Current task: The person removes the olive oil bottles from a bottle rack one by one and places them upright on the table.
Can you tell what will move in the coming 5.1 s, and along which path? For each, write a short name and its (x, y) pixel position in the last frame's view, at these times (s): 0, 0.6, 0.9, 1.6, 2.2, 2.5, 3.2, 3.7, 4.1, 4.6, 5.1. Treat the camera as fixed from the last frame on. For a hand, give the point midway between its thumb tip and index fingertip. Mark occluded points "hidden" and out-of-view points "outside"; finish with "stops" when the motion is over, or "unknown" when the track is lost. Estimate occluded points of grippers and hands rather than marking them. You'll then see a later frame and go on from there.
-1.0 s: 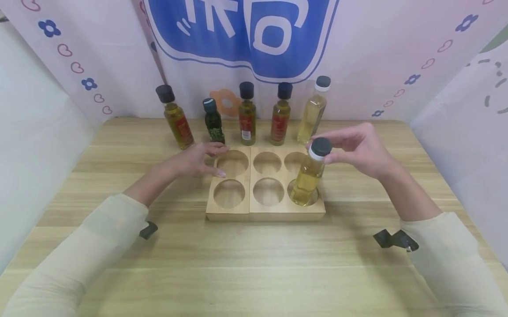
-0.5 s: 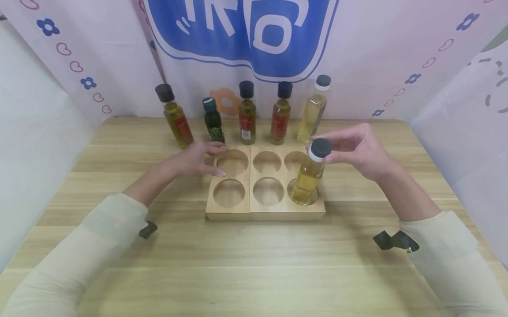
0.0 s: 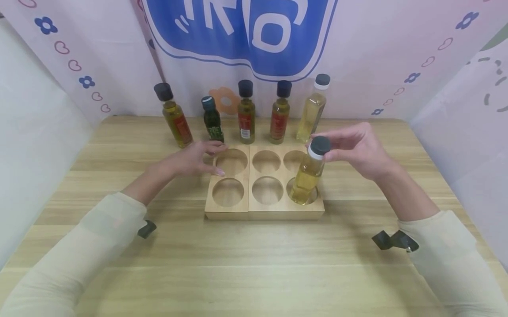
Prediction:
clear bottle of yellow oil with black cap: (309, 173) (310, 172) (313, 169) (321, 159) (333, 143) (338, 140) (340, 133) (347, 127) (351, 124) (350, 123) (349, 119)
right hand: (311, 149) (315, 146) (316, 143) (331, 124) (347, 110) (352, 105) (353, 99) (357, 91) (361, 90) (358, 91) (356, 89)

